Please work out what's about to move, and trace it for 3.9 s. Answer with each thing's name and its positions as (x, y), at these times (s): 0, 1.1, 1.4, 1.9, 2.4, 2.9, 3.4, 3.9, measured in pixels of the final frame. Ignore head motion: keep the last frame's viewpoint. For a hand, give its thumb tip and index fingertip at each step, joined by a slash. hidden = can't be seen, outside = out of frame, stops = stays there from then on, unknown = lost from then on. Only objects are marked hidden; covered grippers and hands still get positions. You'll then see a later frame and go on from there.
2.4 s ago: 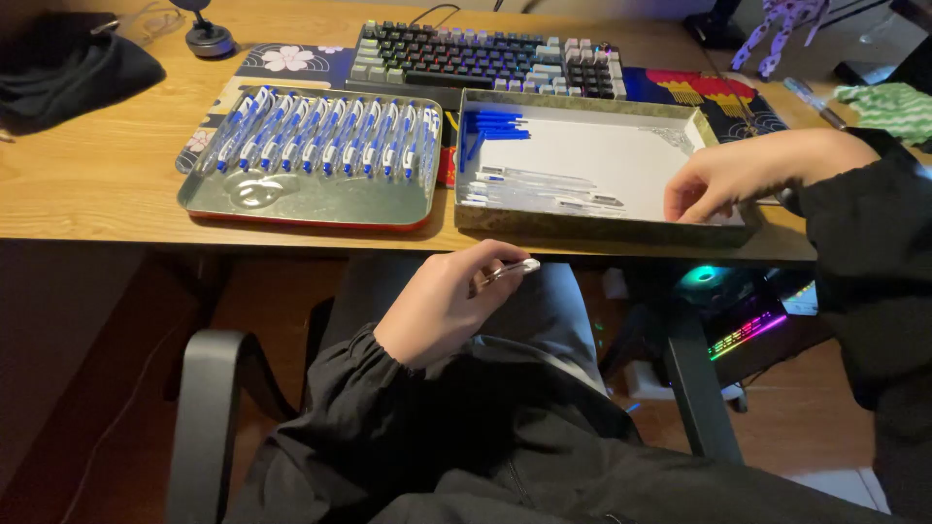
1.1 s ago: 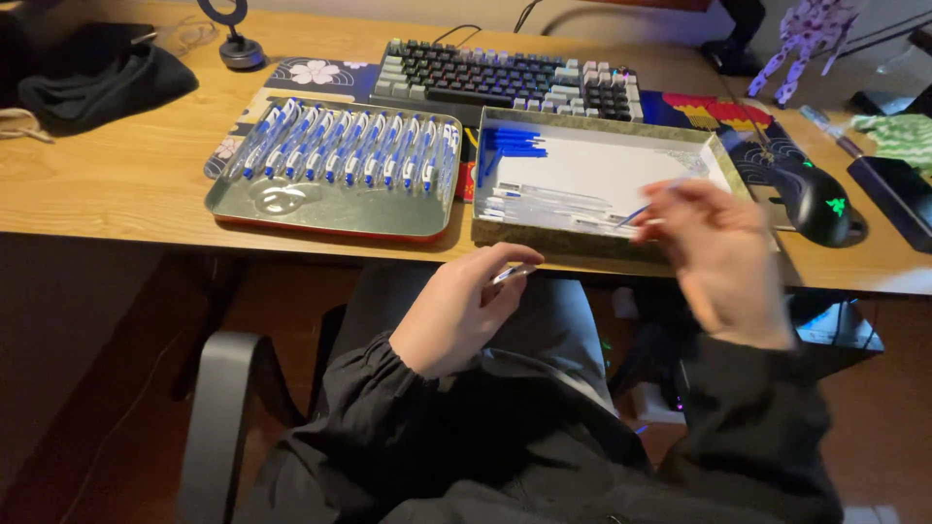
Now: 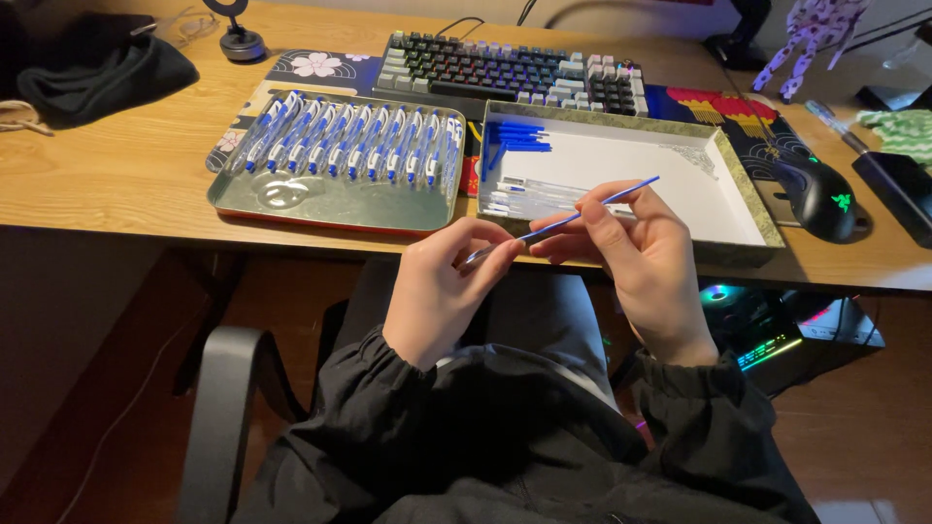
thin blue ink refill: (582, 213) (540, 228) (508, 247) hidden hidden hidden hidden hidden
blue pen plunger: (495, 157) (495, 157) (495, 157) (495, 157) (495, 157) (489, 157) (564, 94) (542, 229)
left hand: (520, 249)/(510, 255) (515, 249)/(507, 252) (519, 254)/(509, 248) (520, 263)/(521, 234) (521, 268)/(526, 247) (523, 274)/(526, 251) (507, 251)/(511, 235) (519, 257)/(520, 243)
right hand: (586, 206)/(583, 206) (615, 190)/(573, 207) (569, 220)/(554, 226) (572, 141)/(557, 144) (503, 165)/(501, 163) (507, 142)/(506, 152) (559, 104)/(549, 102) (549, 224)/(553, 204)

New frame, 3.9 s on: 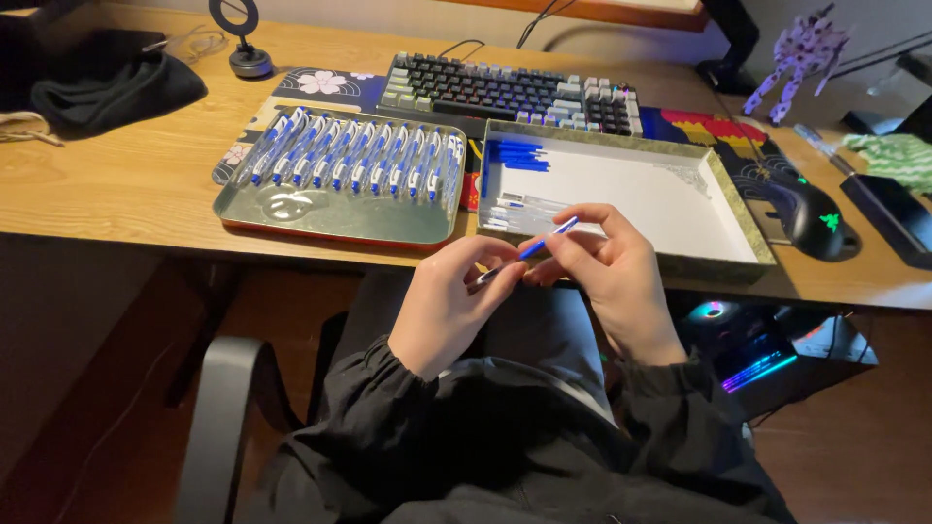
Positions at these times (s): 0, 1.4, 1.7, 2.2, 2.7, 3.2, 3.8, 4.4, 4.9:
clear pen barrel with white clip: (486, 275) (481, 273) (481, 276) (476, 274) (481, 277) (495, 260) (502, 263) (511, 273) (505, 256)
blue pen plunger: (542, 243) (541, 247) (541, 249) (531, 250) (525, 260) (550, 242) hidden hidden (557, 248)
left hand: (519, 270)/(519, 256) (522, 266)/(522, 251) (520, 266)/(523, 251) (514, 264)/(513, 253) (521, 271)/(521, 256) (499, 272)/(506, 252) (501, 274)/(510, 260) (522, 279)/(526, 266) (498, 264)/(511, 255)
right hand: (548, 239)/(552, 219) (549, 233)/(532, 236) (536, 240)/(525, 243) (546, 240)/(540, 235) (532, 259)/(527, 252) (560, 238)/(557, 236) (552, 248)/(546, 247) (571, 258)/(529, 261) (615, 215)/(569, 215)

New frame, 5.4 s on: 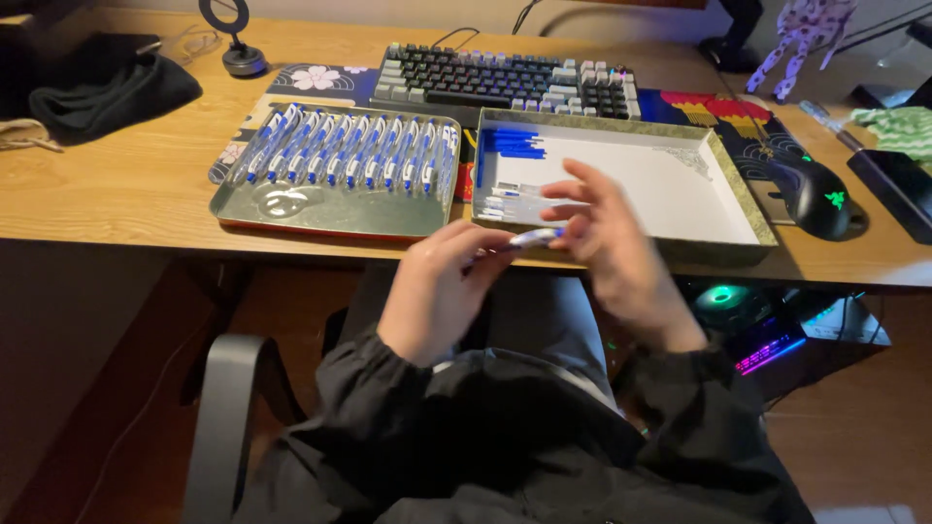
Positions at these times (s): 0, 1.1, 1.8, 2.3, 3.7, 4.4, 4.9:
clear pen barrel with white clip: (505, 245) (502, 252) (362, 192) (324, 166) (227, 167) (221, 170) (252, 153)
blue pen plunger: (558, 233) (563, 244) (400, 218) (274, 198) hidden hidden hidden
left hand: (511, 256)/(516, 246) (510, 257)/(513, 251) (364, 170)/(368, 171) (317, 176)/(319, 156) (281, 142)/(278, 146) (267, 151)/(267, 153) (330, 153)/(340, 163)
right hand: (565, 231)/(571, 162) (616, 191)/(575, 170) (574, 224)/(555, 173) (562, 226)/(536, 185) (539, 245)/(514, 211) (518, 253)/(505, 221) (608, 171)/(592, 166)

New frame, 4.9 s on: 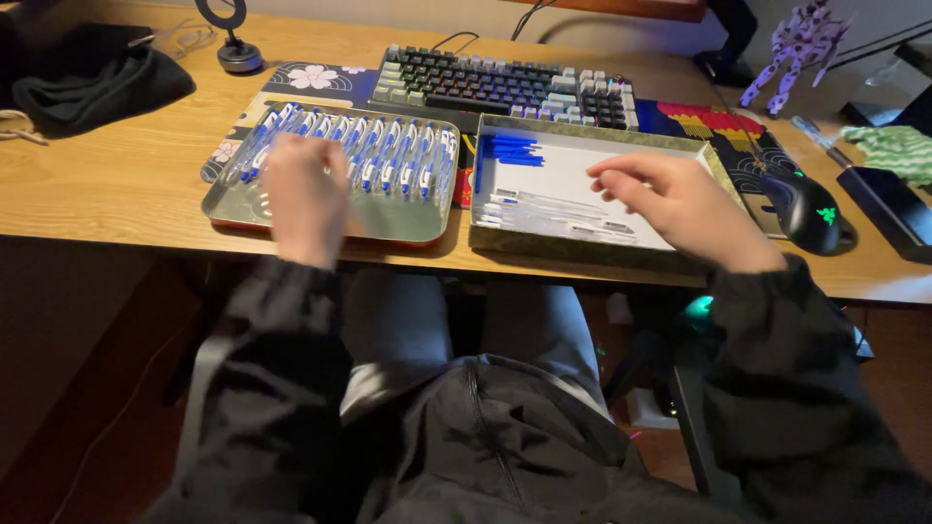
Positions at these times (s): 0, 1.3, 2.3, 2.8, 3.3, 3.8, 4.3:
clear pen barrel with white clip: (550, 202) (560, 204) (495, 282) (537, 338) (524, 312) stops
left hand: (325, 153)/(336, 163) (504, 281)/(509, 278) (506, 268)/(522, 277) (542, 348)/(545, 348) (530, 322)/(533, 319) stops
right hand: (606, 180)/(590, 174) (589, 216)/(588, 203) (567, 164)/(563, 171) (634, 168)/(640, 177) (642, 204)/(667, 207) (625, 195)/(669, 189) (630, 196)/(672, 194)

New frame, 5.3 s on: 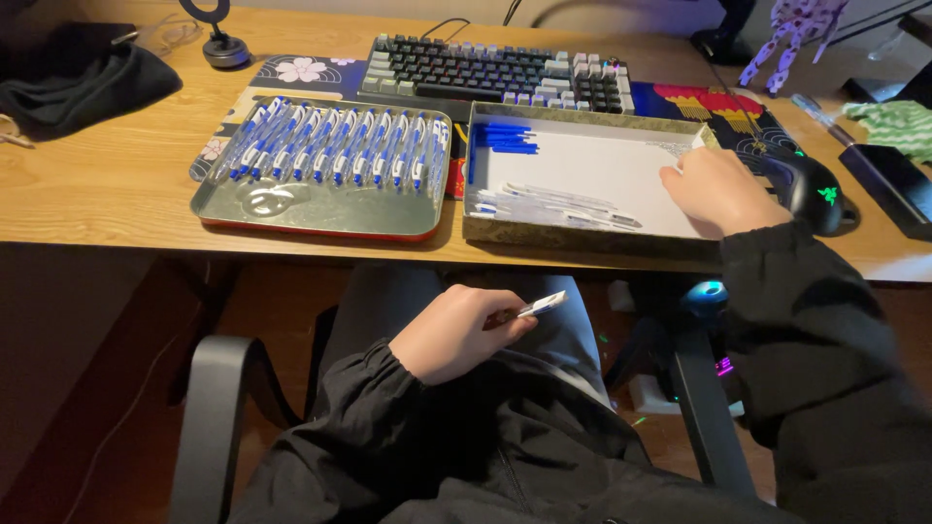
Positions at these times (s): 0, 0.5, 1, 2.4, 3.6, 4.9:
clear pen barrel with white clip: (517, 313) (516, 317) (518, 323) (514, 289) (504, 270) (507, 276)
left hand: (532, 323)/(512, 334) (530, 327)/(510, 338) (530, 335)/(505, 346) (535, 304)/(519, 293) (521, 282)/(519, 267) (525, 287)/(519, 277)
right hand: (672, 171)/(691, 198) (696, 186)/(716, 204) (749, 196)/(731, 207) (619, 194)/(607, 185) (555, 256)/(549, 269) (542, 170)/(538, 171)

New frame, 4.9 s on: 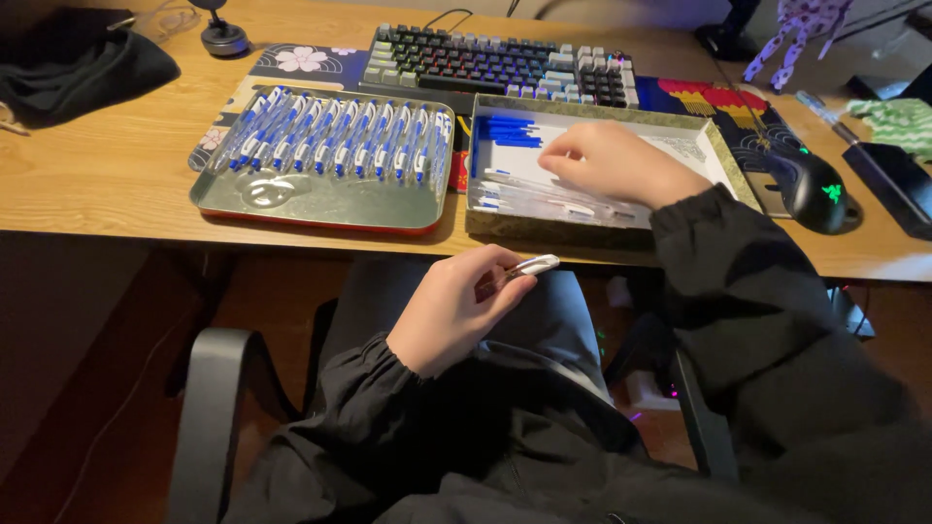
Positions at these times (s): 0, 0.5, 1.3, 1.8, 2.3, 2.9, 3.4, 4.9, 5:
clear pen barrel with white clip: (510, 274) (509, 278) (518, 290) (513, 280) (504, 278) (491, 266) (486, 271) (471, 264) (472, 264)
thin blue ink refill: hidden hidden hidden (697, 228) (674, 206) (622, 183) (592, 199) hidden hidden
left hand: (528, 285)/(522, 275) (533, 289)/(513, 290) (538, 300)/(522, 301) (531, 293)/(528, 282) (532, 282)/(523, 276) (522, 264)/(533, 253) (527, 263)/(526, 264) (511, 251)/(509, 251) (513, 251)/(515, 239)
right hand: (545, 168)/(541, 168) (622, 182)/(623, 189) (699, 236)/(697, 248) (696, 233)/(706, 238) (667, 207)/(653, 200) (614, 188)/(595, 193) (602, 190)/(602, 185) (572, 161)/(555, 170) (568, 135)/(556, 150)

